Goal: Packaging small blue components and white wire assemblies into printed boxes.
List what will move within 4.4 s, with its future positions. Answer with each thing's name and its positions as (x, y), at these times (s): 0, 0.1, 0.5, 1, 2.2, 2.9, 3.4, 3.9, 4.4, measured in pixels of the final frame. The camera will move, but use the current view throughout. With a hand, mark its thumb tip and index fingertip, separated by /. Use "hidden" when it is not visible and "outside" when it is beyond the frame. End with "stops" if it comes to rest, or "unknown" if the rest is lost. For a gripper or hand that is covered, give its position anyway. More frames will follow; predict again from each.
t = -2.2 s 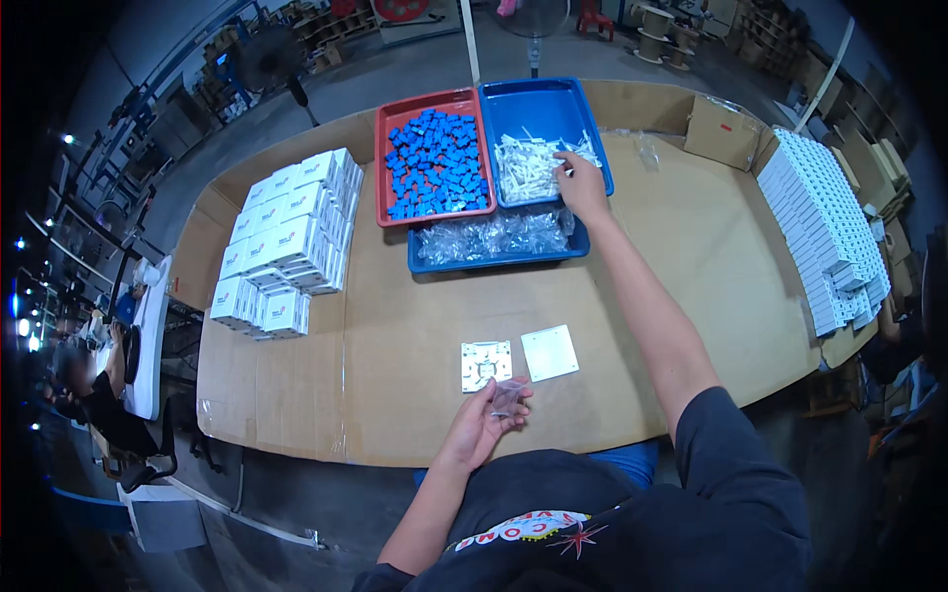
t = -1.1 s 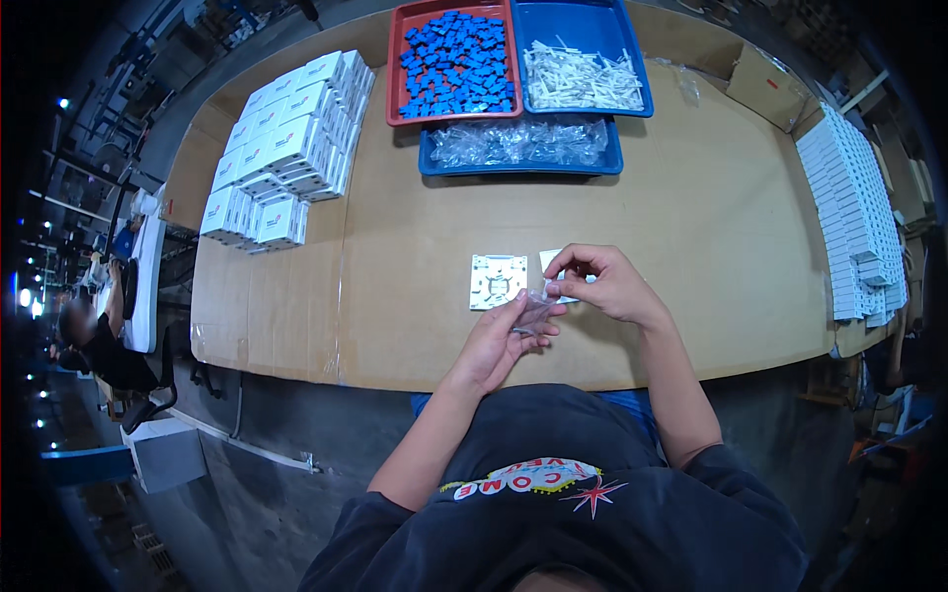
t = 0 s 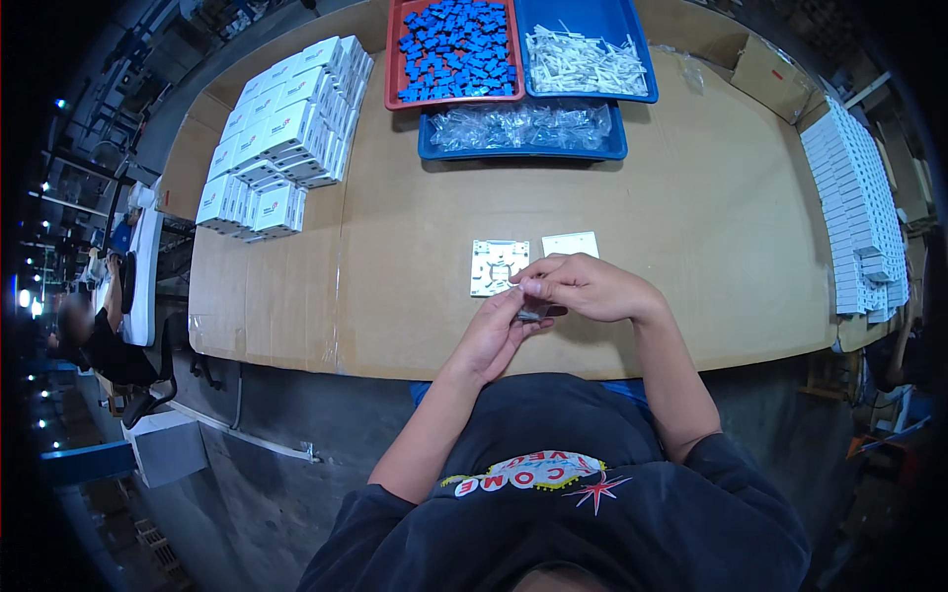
small clear plastic bag: (532, 308) (534, 309) (527, 310) (528, 307) (520, 300) (511, 294) (518, 295) (520, 290) (525, 286)
small white stick-shaped part: (527, 315) (530, 316) (524, 318) (521, 321) (515, 315) (504, 309) (512, 309) (516, 302) (521, 300)
small white stick-shaped part: hidden hidden hidden hidden (608, 41) (530, 264) (517, 272) (519, 267) (517, 262)
left hand: (519, 282)/(545, 281) (520, 282)/(546, 282) (516, 284)/(543, 285) (513, 284)/(549, 289) (501, 282)/(538, 281) (492, 274)/(527, 273) (501, 272)/(532, 273) (502, 265)/(533, 266) (510, 275)/(537, 268)
right hand: (533, 282)/(523, 295) (531, 285)/(525, 301) (531, 280)/(520, 288) (583, 51)/(576, 46) (606, 39)/(601, 34) (537, 258)/(536, 252) (529, 273)/(527, 267) (522, 267)/(517, 274) (524, 269)/(517, 279)

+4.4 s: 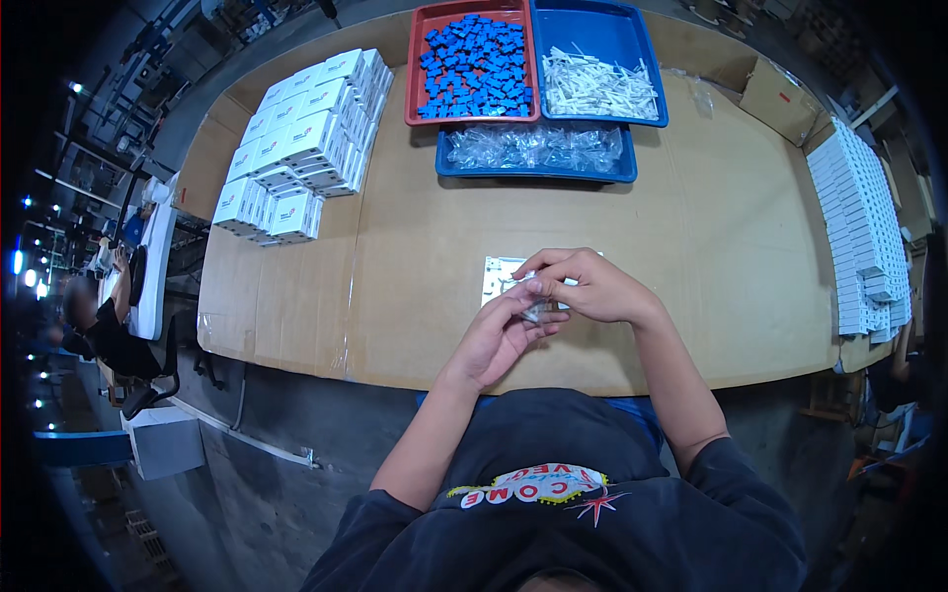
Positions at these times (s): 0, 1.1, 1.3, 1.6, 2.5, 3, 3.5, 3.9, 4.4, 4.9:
small clear plastic bag: (535, 302) (534, 296) (530, 292) (544, 285) (538, 302) (532, 315) (535, 331) (529, 322) (536, 318) (529, 306)
small white stick-shaped part: hidden hidden hidden hidden hidden hidden hidden (613, 50) (608, 168) (549, 280)
left hand: (521, 290)/(547, 285) (526, 297)/(522, 281) (523, 295)/(514, 278) (525, 290)/(525, 279) (523, 281)/(550, 283) (513, 292)/(550, 295) (519, 310)/(553, 313) (511, 303)/(547, 303) (515, 298)/(552, 299) (505, 284)/(541, 283)
right hand: (534, 285)/(527, 295) (537, 282)/(529, 283) (540, 290)/(538, 288) (547, 293)/(547, 282) (536, 282)/(530, 290) (597, 106)/(586, 104) (605, 69)/(600, 66) (621, 47)/(617, 44) (618, 164)/(608, 161) (562, 270)/(563, 265)

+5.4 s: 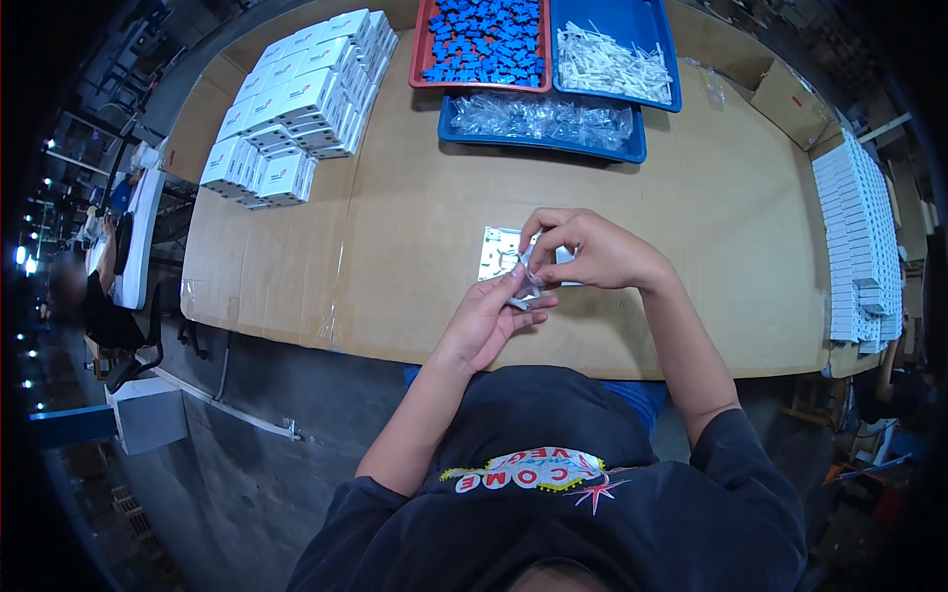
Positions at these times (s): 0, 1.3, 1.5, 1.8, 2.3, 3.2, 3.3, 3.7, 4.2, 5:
small clear plastic bag: (526, 290) (538, 292) (539, 284) (540, 294) (511, 291) (530, 276) (531, 275) (538, 291) (534, 280) (540, 274)
small white stick-shaped part: hidden hidden hidden hidden (641, 69) (570, 239) (561, 250) (542, 270) (544, 258) hidden
left hand: (510, 266)/(539, 273) (526, 261)/(552, 274) (527, 264)/(556, 273) (530, 275)/(555, 272) (494, 276)/(523, 270) (521, 265)/(544, 262) (518, 261)/(545, 261) (518, 266)/(549, 272) (517, 257)/(548, 267) (524, 267)/(526, 254)
right hand: (541, 273)/(539, 266) (548, 288)/(539, 293) (568, 227)/(555, 227) (621, 90)/(618, 88) (627, 67)/(627, 65) (595, 227)/(592, 220) (584, 241)/(580, 233) (554, 270)/(549, 265) (561, 280)/(549, 264) (554, 262)/(555, 233)

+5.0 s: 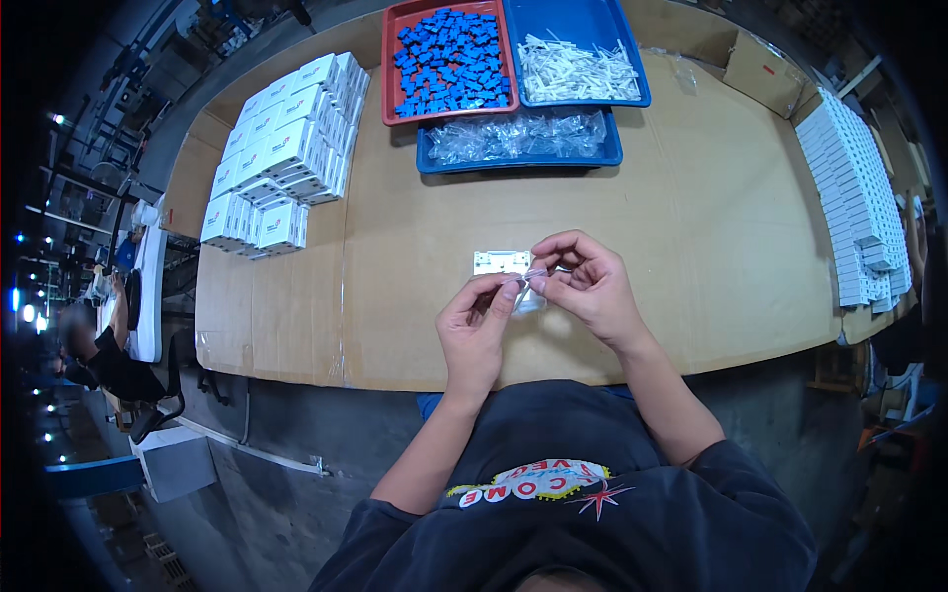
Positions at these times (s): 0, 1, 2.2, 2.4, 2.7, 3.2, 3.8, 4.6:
left hand: (511, 289)/(512, 275) (503, 281)/(507, 271) (507, 284)/(506, 276) (507, 287)/(505, 278) (509, 285)/(509, 273) (513, 289)/(513, 281) (517, 287)/(516, 280) (485, 266)/(510, 267)
right hand: (538, 280)/(536, 252) (538, 270)/(536, 265) (535, 277)/(532, 271) (530, 280)/(527, 271) (529, 280)/(527, 270) (529, 283)/(526, 278) stops

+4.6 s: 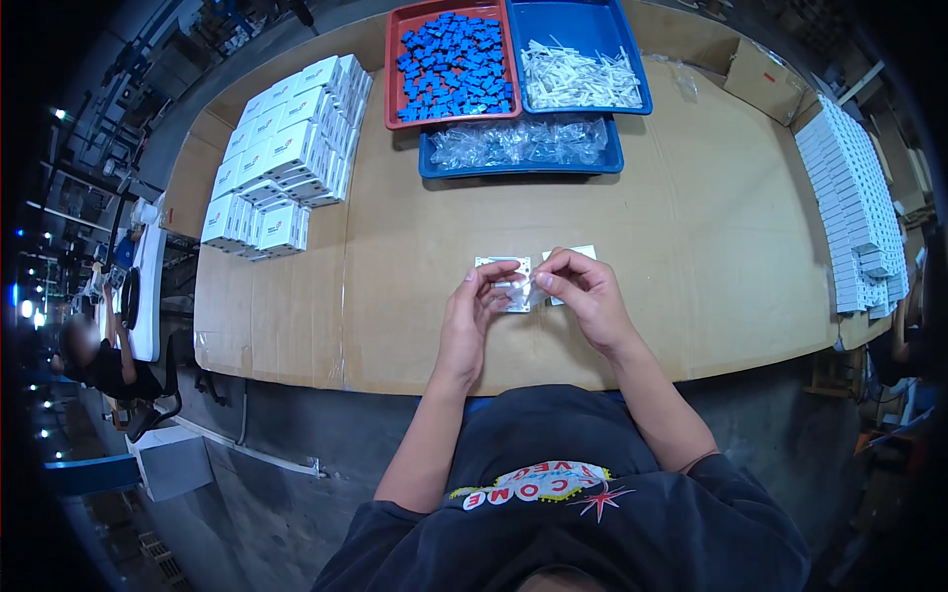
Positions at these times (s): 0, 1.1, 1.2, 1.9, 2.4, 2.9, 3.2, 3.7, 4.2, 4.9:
small clear plastic bag: (526, 292) (514, 295) (521, 293) (530, 286) (509, 288) (506, 281) (507, 292) (506, 299) (513, 299) (519, 303)
left hand: (486, 271)/(511, 273) (511, 303)/(499, 284) (512, 306)/(501, 284) (523, 304)/(516, 282) (494, 283)/(492, 271) (486, 283)/(486, 272) (489, 295)/(487, 288) (491, 321)/(493, 299) (503, 329)/(500, 305) (521, 336)/(498, 286)
right hand: (539, 281)/(534, 281) (525, 307)/(524, 288) (525, 307)/(526, 286) (527, 298)/(523, 267) (528, 292)/(515, 269) (530, 280)/(525, 269) (525, 301)/(524, 291) (525, 314)/(528, 308) (537, 310)/(536, 303) (506, 168)/(498, 159)

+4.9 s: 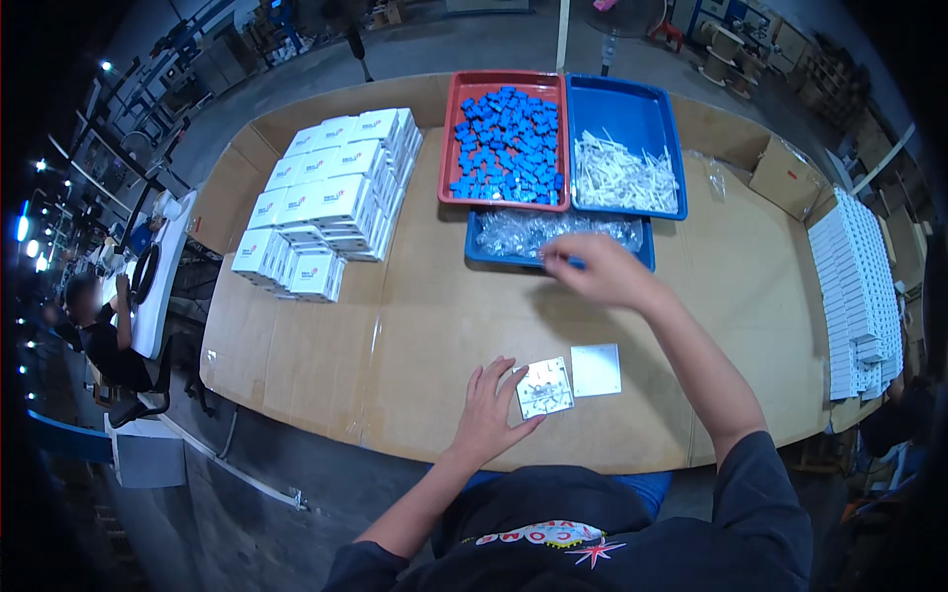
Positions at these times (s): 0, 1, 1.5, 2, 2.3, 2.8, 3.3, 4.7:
small blue component: hidden (513, 91) (557, 166) (609, 284) (611, 299) (574, 308) (525, 370) (526, 361)
right hand: (553, 267)/(545, 255) (517, 95)/(520, 88) (557, 183)/(565, 165) (589, 311)/(633, 282) (615, 329)/(628, 287) (578, 332)/(580, 297) (533, 382)/(531, 367) (600, 393)/(594, 359)

